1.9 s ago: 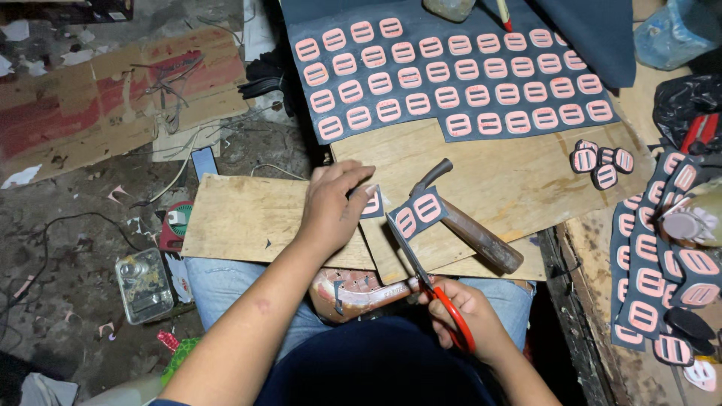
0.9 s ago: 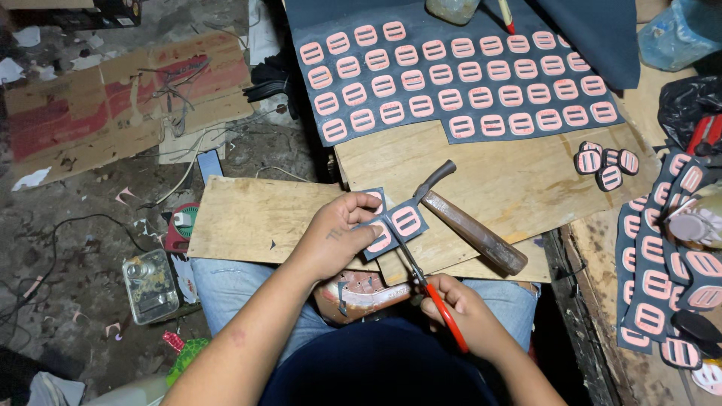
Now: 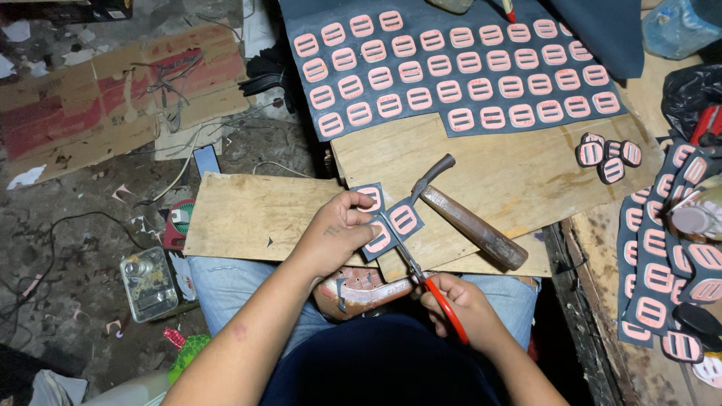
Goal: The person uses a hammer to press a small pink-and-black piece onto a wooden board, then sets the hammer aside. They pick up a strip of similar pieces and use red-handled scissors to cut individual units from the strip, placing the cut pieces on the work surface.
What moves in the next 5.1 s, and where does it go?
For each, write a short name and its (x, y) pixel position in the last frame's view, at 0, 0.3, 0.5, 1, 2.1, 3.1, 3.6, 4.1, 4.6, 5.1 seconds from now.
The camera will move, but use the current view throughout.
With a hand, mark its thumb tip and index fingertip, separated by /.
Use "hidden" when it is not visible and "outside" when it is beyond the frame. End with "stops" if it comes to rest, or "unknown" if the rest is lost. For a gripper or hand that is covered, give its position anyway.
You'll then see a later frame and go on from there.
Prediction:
red-handled scissors: (425, 283) (424, 285) (419, 287) (445, 315) (438, 285) (432, 288) (437, 291) (446, 295) (445, 292) (433, 290)
small pink-and-black buckle piece: (376, 237) (373, 234) (382, 224) (377, 220) (388, 246) (388, 251) (386, 252) (381, 253) (381, 248) (389, 253)
small pink-and-black buckle piece: (403, 220) (378, 226) stops
left hand: (377, 231)/(374, 205) (372, 223)/(369, 202) (379, 217)/(379, 198) (380, 213)/(381, 201) (393, 240)/(379, 203) (396, 248)/(388, 225) (393, 249)/(382, 221) (389, 255)/(380, 226) (390, 254)/(393, 242) (397, 256)/(399, 245)
right hand: (423, 297)/(418, 295) (421, 299)/(420, 298) (413, 304)/(418, 301) (457, 342)/(448, 321) (435, 305)/(421, 286) (427, 307)/(417, 284) (435, 307)/(423, 294) (447, 313)/(438, 305) (442, 307)/(429, 291) (429, 309)/(416, 287)

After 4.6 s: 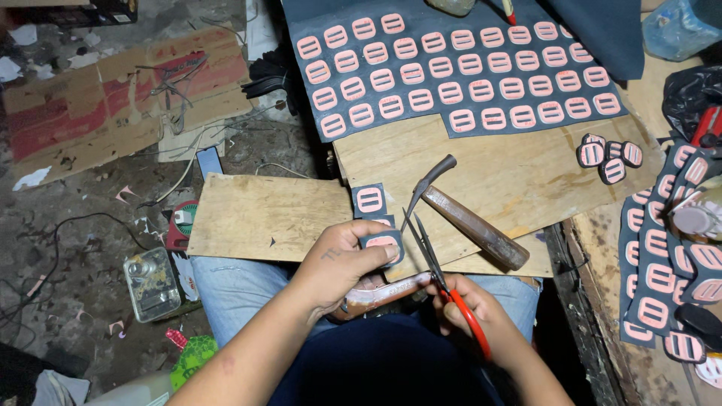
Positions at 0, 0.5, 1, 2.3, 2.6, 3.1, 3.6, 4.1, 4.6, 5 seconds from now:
red-handled scissors: (447, 292) (434, 290) (441, 294) (438, 290) (445, 295) (456, 282) (448, 280) (436, 282) (436, 281) (444, 288)
small pink-and-black buckle piece: (369, 200) (369, 200) (369, 200) (369, 200) (369, 200) (369, 200) (352, 194) (396, 236) (403, 241) (394, 239)
small pink-and-black buckle piece: (382, 248) (391, 253) (386, 251) (392, 254) (389, 254) (393, 164) stops
left hand: (391, 254)/(395, 242) (399, 256)/(401, 245) (396, 252)/(404, 249) (401, 259)/(407, 249) (398, 259)/(407, 254) (377, 163)/(356, 134) (348, 191)/(328, 172) (396, 233)/(386, 212) (404, 237)/(393, 214) (394, 241)/(385, 222)
right hand: (444, 308)/(430, 292) (430, 309)/(417, 287) (438, 313)/(428, 299) (434, 308)/(422, 293) (444, 312)/(436, 303) (452, 295)/(442, 286) (443, 296)/(435, 286) (431, 294)/(419, 280) (431, 293)/(418, 279) (440, 301)/(429, 293)

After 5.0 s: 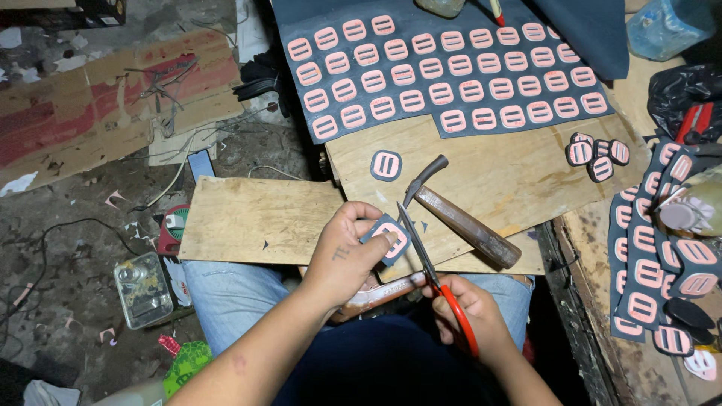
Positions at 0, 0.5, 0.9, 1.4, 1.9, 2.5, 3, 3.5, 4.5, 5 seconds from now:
red-handled scissors: (438, 288) (430, 288) (435, 290) (441, 293) (432, 288) (438, 292) (446, 293) (434, 291) (459, 284) (446, 279)
small pink-and-black buckle piece: (387, 239) (392, 254) (392, 253) (385, 248) (393, 254) (391, 253) (384, 246) (394, 254) (394, 174) (393, 175)
left hand: (387, 241)/(378, 222) (399, 251)/(389, 222) (397, 250)/(388, 221) (391, 247)/(381, 225) (402, 253)/(404, 243) (394, 253)/(392, 229) (389, 248)/(387, 235) (401, 258)/(407, 253) (385, 166)/(376, 150) outside
right hand: (434, 300)/(423, 293) (425, 306)/(416, 287) (430, 306)/(418, 289) (439, 309)/(433, 302) (429, 308)/(419, 286) (435, 308)/(426, 297) (440, 307)/(432, 299) (430, 309)/(418, 291) (455, 294)/(445, 289) (444, 288)/(433, 283)

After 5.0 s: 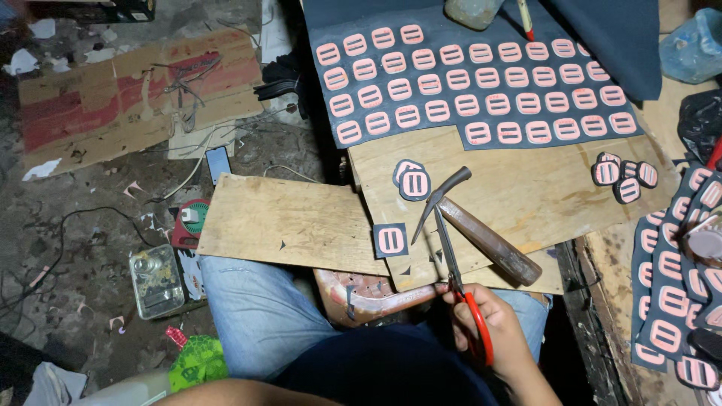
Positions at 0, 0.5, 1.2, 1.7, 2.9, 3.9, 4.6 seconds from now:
red-handled scissors: (460, 292) (463, 290) (454, 292) (440, 298) (440, 303) (450, 312) (444, 303)
small pink-and-black buckle piece: (390, 240) (390, 240) (386, 239) (410, 260) (398, 259) (396, 257) (406, 262)
right hand: (458, 301)/(447, 295) (465, 303)/(451, 296) (448, 308)/(437, 294) (435, 314)/(424, 296) (435, 324)/(424, 301) (448, 330)/(439, 319) (440, 320)/(428, 300)

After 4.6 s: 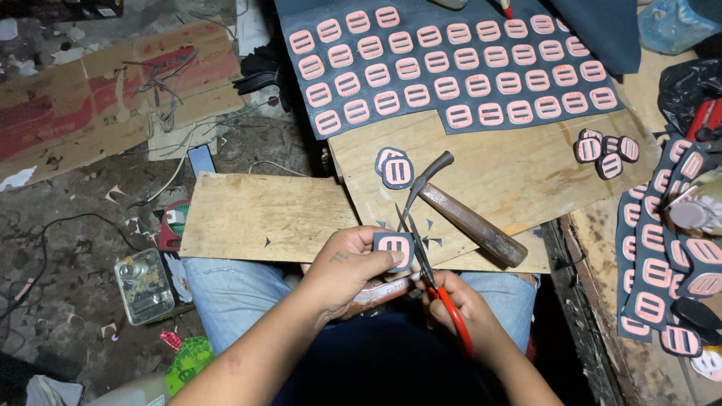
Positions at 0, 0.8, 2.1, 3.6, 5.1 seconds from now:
red-handled scissors: (434, 289) (441, 295) (437, 292) (479, 277) (583, 282)
small pink-and-black buckle piece: (393, 251) (385, 248) (394, 258) (388, 157) (404, 165)
long dark strip of pink buckles: (652, 238) (652, 238) (652, 238) (652, 238) (622, 245)
left hand: (398, 257)/(406, 249) (388, 255)/(403, 251) (395, 263)/(405, 254) (428, 185)/(423, 166) (588, 269)/(578, 270)
right hand: (431, 306)/(419, 287) (440, 314)/(432, 302) (431, 310)/(421, 290) (473, 289)/(462, 283) (557, 297)/(576, 282)

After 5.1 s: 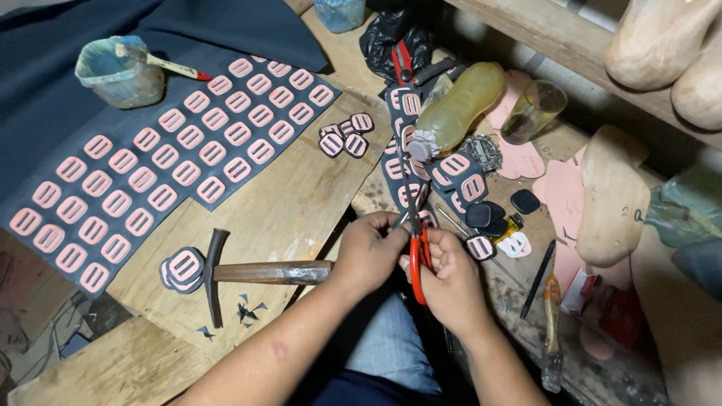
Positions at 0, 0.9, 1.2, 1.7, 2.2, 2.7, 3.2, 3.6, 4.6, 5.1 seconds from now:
red-handled scissors: (416, 235) (344, 311) (321, 330) (307, 325) (311, 323) (303, 327) (308, 326) (325, 323) (299, 324) (309, 323)
long dark strip of pink buckles: (408, 194) (272, 242) (260, 243) (261, 249) (262, 248) (260, 241) stops
small pink-and-black buckle piece: hidden (211, 297) (210, 309) (227, 322) (228, 326) (228, 334) (228, 336) (224, 343) (227, 337) (217, 340)
left hand: (404, 226)/(405, 228) (207, 289)/(217, 276) (212, 307)/(212, 293) (225, 321)/(226, 309) (225, 324)/(228, 312) (229, 334)/(228, 317) (226, 338)/(213, 311) (226, 343)/(207, 315) (234, 331)/(239, 321) (223, 337)/(232, 327)
right hand: (406, 260)/(414, 237) (346, 329)/(335, 312) (324, 348)/(323, 345) (310, 345)/(307, 337) (315, 339)/(318, 340) (303, 347)/(296, 337) (313, 342)/(306, 339) (331, 341)/(329, 335) (301, 343)/(292, 333) (316, 341)/(308, 336)

